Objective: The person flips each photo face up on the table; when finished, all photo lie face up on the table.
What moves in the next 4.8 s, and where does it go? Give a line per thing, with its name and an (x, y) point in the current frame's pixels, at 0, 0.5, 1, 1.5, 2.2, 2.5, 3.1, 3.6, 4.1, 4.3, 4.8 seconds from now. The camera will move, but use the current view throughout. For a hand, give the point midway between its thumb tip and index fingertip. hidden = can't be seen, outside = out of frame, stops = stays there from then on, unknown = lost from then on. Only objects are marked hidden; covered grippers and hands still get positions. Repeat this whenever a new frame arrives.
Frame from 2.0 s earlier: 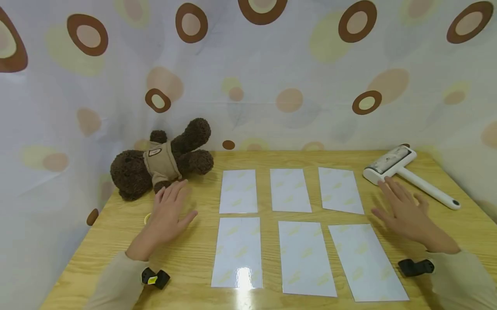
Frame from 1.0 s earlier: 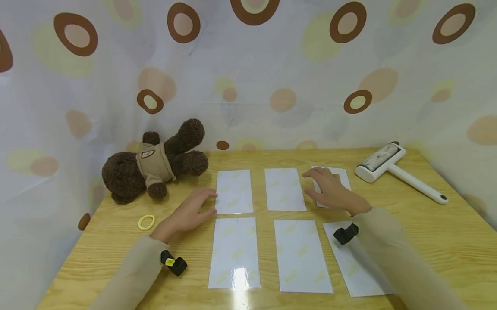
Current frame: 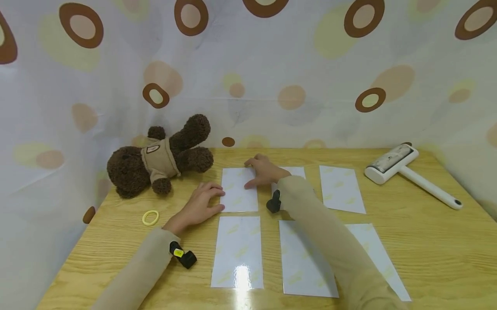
photo of a motorcyclist: (239, 189) (240, 188) (240, 185) (238, 179) (247, 180) (244, 185) (238, 188) stops
photo of beach yoga: (295, 174) (295, 174) (295, 174) (295, 174) (295, 174) (295, 174) (295, 174) (295, 174) (295, 174) (295, 174) (312, 190)
left hand: (232, 198) (231, 196) (233, 188) (238, 178) (253, 184) (245, 193) (240, 196) (244, 193) (266, 189) (278, 189) (290, 202)
right hand: (250, 175) (251, 174) (253, 168) (242, 147) (252, 152) (254, 162) (252, 172) (260, 167) (293, 168) (300, 168) (302, 173)

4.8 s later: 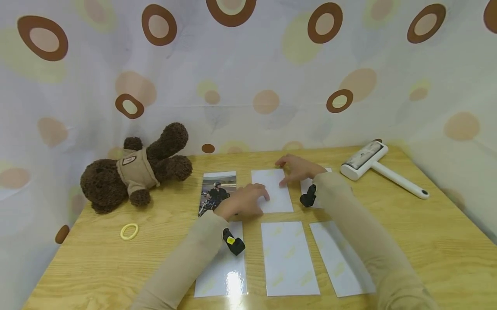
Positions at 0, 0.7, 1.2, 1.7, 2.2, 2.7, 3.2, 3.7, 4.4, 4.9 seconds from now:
photo of beach yoga: (272, 190) (271, 184) (275, 183) (271, 176) (266, 185) stops
left hand: (271, 203) (261, 187) (269, 179) (278, 178) (275, 192) (270, 195) (271, 196) (272, 196) (284, 190) (315, 196)
right hand: (282, 174) (284, 169) (278, 159) (278, 156) (278, 167) (276, 172) (277, 175) (279, 174) (308, 173) (315, 174)

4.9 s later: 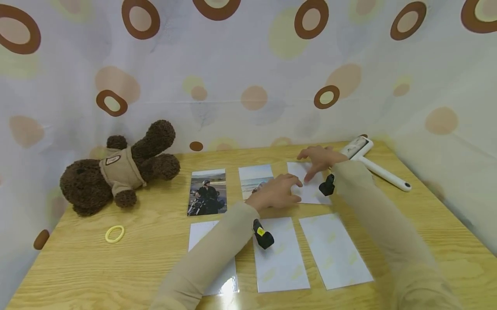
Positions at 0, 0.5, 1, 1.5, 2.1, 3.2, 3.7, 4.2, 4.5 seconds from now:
left hand: (304, 191) (304, 194) (305, 194) (294, 175) (303, 170) (312, 188) (304, 192) stops
right hand: (304, 169) (309, 171) (310, 172) (310, 164) (311, 155) (313, 158) (312, 165) (311, 168) (311, 170)

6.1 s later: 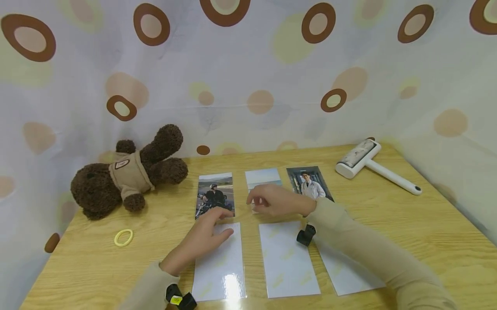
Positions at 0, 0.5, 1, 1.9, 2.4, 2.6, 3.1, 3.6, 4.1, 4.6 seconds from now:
photo of a person in a red sweater: (220, 262) (220, 262) (220, 262) (221, 263) (224, 261) (224, 259) (223, 264) (234, 265) (223, 265) (222, 266)
left hand: (240, 220) (225, 237) (220, 253) (213, 254) (216, 238) (220, 232) (228, 245) (223, 250) (217, 252) (218, 253)
right hand: (256, 205) (239, 224) (237, 233) (241, 234) (235, 231) (226, 228) (226, 217) (233, 230) (232, 239) (233, 238)

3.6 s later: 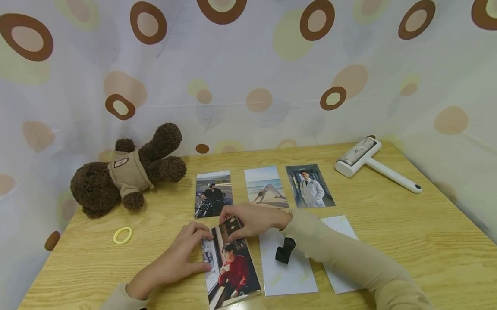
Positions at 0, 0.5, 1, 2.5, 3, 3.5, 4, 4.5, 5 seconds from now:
photo of a person in a red sweater: (230, 263) (219, 263) (218, 264) (216, 252) stops
photo of a woman sitting on a beach: (288, 264) (288, 264) (288, 264) (288, 264) (289, 258) (290, 250) (291, 252) (288, 255) (284, 258)
left hand: (221, 248) (215, 250) (216, 251) (280, 260) (279, 254) (277, 234) (286, 231) (292, 247) (284, 256)
right hand: (231, 228) (230, 237) (231, 236) (290, 229) (293, 230) (294, 221) (291, 214) (293, 217) (289, 221)

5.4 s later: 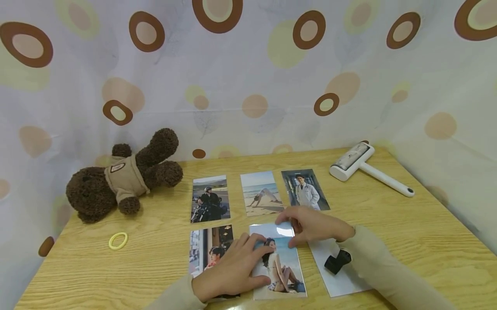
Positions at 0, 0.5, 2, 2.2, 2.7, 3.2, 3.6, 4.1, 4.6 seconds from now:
photo of a woman sitting on a beach: (278, 261) (277, 260) (268, 246) stops
photo of a lion: (336, 266) (336, 266) (336, 266) (341, 258) (341, 258) (341, 254) (336, 246) (339, 240) (336, 244)
left hand: (279, 259) (279, 259) (329, 267) (331, 270) (330, 271) (319, 224) (323, 221) (334, 229) (335, 254)
right hand: (285, 231) (283, 233) (338, 224) (339, 224) (338, 224) (339, 214) (324, 209) (331, 206) (339, 210)

